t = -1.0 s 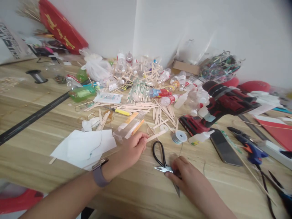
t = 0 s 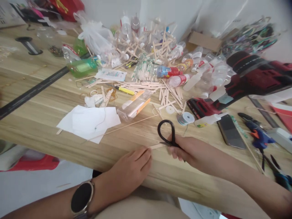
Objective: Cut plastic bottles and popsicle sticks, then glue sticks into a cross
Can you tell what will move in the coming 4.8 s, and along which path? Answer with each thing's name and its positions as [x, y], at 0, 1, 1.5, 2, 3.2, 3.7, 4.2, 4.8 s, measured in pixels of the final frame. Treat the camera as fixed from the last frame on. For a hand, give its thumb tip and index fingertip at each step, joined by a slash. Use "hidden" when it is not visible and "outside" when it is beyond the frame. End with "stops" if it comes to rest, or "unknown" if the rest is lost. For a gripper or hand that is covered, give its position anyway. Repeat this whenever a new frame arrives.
wooden popsicle stick: [156, 146] [153, 147] [149, 146] [153, 145] [152, 146] [150, 146] [150, 147] [161, 145]
black loop-handled scissors: [175, 145] [163, 146] [165, 146] [170, 142] [167, 146] [164, 146] [164, 143] [163, 138]
left hand: [146, 168]/[152, 159] [145, 170]/[151, 160] [137, 169]/[143, 163] [139, 167]/[145, 161] [138, 168]/[144, 163] [134, 165]/[139, 163] [135, 160]/[139, 161] [143, 160]/[148, 157]
right hand: [171, 146]/[172, 151] [175, 151]/[164, 145] [163, 151]/[169, 161] [167, 147]/[173, 154] [166, 151]/[169, 155] [164, 149]/[168, 155] unknown

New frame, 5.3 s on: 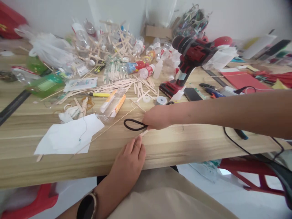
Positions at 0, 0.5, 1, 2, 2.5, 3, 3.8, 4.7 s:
wooden popsicle stick: [145, 133] [144, 133] [143, 133] [136, 137] [136, 137] [136, 137] hidden [137, 115]
black loop-handled scissors: [146, 126] [147, 128] [146, 128] [144, 131] [142, 134] [146, 132] [142, 118] [141, 124]
left hand: [138, 153]/[142, 145] [141, 152]/[143, 146] [140, 153]/[143, 145] [105, 119]/[108, 121] [97, 110]/[101, 115] [101, 106]/[104, 109] [132, 110]/[137, 115] [134, 114]/[136, 122]
right hand: [150, 129]/[151, 129] [149, 129]/[150, 130] [150, 128]/[151, 131] [149, 136]/[147, 137] [160, 134]/[152, 142] [150, 139]/[158, 149] [151, 120]/[142, 119] [147, 127]/[140, 129]

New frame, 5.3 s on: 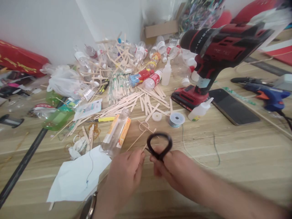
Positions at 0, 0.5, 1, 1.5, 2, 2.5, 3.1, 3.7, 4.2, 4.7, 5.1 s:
wooden popsicle stick: [145, 147] [146, 147] [146, 147] [147, 146] [149, 149] [151, 151] [153, 153] [155, 159] [137, 138] [147, 140] [149, 142]
black loop-handled scissors: [159, 157] [163, 158] [162, 159] [162, 160] [162, 158] [164, 158] [166, 161] [165, 172] [166, 157] [162, 156] [160, 158]
left hand: [140, 154]/[143, 163] [142, 154]/[145, 163] [143, 155]/[145, 165] [144, 158]/[148, 161] [137, 153]/[139, 174] [141, 155]/[141, 177] [144, 159]/[140, 180] [144, 164]/[139, 186] [130, 148]/[133, 162] [139, 150]/[147, 156] [140, 152]/[145, 161]
right hand: [156, 159]/[155, 172] [151, 157]/[158, 188] [152, 159]/[155, 182] [152, 159]/[157, 181] [153, 160]/[154, 174] [155, 160]/[153, 168] [157, 163]/[158, 176] [158, 166]/[153, 171] [156, 158]/[157, 169] [153, 154]/[155, 169] [153, 155]/[154, 167]

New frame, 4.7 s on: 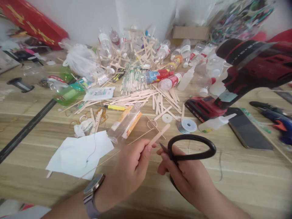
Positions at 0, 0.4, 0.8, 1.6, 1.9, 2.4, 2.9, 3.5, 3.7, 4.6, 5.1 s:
wooden popsicle stick: [156, 138] [157, 140] [157, 141] [162, 147] [167, 157] [160, 150] [156, 145] [155, 146] [156, 146] [157, 145] [159, 148]
black loop-handled scissors: [172, 157] [169, 158] [168, 157] [175, 163] [180, 176] [173, 170] [164, 161] [173, 160] [165, 161] [165, 159] [170, 165]
left hand: [150, 145]/[155, 152] [150, 147]/[152, 157] [150, 148]/[153, 157] [153, 158]/[156, 153] [152, 172]/[159, 154] [145, 165]/[158, 154] [145, 160]/[153, 151] [148, 160]/[154, 153] [146, 158]/[154, 152] [144, 157]/[154, 152] [148, 160]/[156, 156]
right hand: [163, 152]/[162, 167] [162, 153]/[161, 165] [161, 153]/[158, 160] [166, 159]/[158, 156] [172, 165]/[159, 162] [168, 163]/[156, 158] [166, 160]/[157, 161] [159, 156]/[166, 190] [165, 158]/[158, 158] [166, 156]/[160, 158] [164, 160]/[161, 168]

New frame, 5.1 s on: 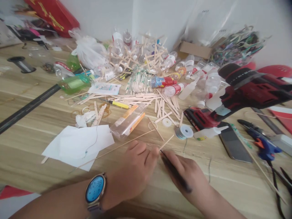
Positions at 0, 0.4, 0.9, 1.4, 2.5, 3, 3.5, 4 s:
wooden popsicle stick: [162, 147] [162, 146] [164, 147] [163, 145] [159, 140] [159, 143] stops
black loop-handled scissors: [169, 163] [166, 159] [171, 160] [169, 162] [170, 166] [167, 157] [165, 155] [168, 155]
left hand: [151, 156]/[158, 153] [150, 155]/[158, 152] [153, 158]/[159, 150] [153, 154]/[159, 149] [153, 142]/[152, 152] [153, 147]/[152, 158] [152, 149]/[151, 160] [151, 151]/[154, 160]
right hand: [165, 157]/[159, 166] [167, 157]/[159, 158] [164, 158]/[161, 171] [166, 156]/[159, 159] [173, 165]/[160, 156] [177, 156]/[163, 148] [175, 154]/[163, 147] [171, 155]/[161, 156]

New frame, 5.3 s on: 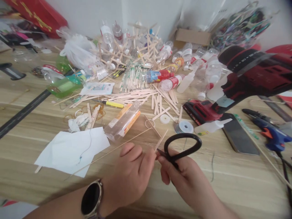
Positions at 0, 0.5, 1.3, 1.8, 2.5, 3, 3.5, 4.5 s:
wooden popsicle stick: [157, 145] [163, 149] [162, 150] [154, 133] [158, 143] [157, 143] [162, 146] [165, 152]
black loop-handled scissors: [170, 159] [175, 161] [176, 161] [176, 158] [166, 155] [165, 155] [173, 159] [178, 166]
left hand: [152, 159]/[156, 151] [160, 167]/[163, 152] [163, 152]/[161, 158] [151, 139]/[149, 149] [151, 151]/[153, 155] [150, 153]/[153, 157] [155, 161]/[159, 153] [156, 168]/[161, 154]
right hand: [159, 155]/[163, 178] [164, 160]/[164, 179] [164, 158]/[163, 174] [164, 156]/[162, 167] [175, 154]/[163, 150] [176, 154]/[163, 151] [166, 156]/[162, 167] [166, 161]/[162, 176]

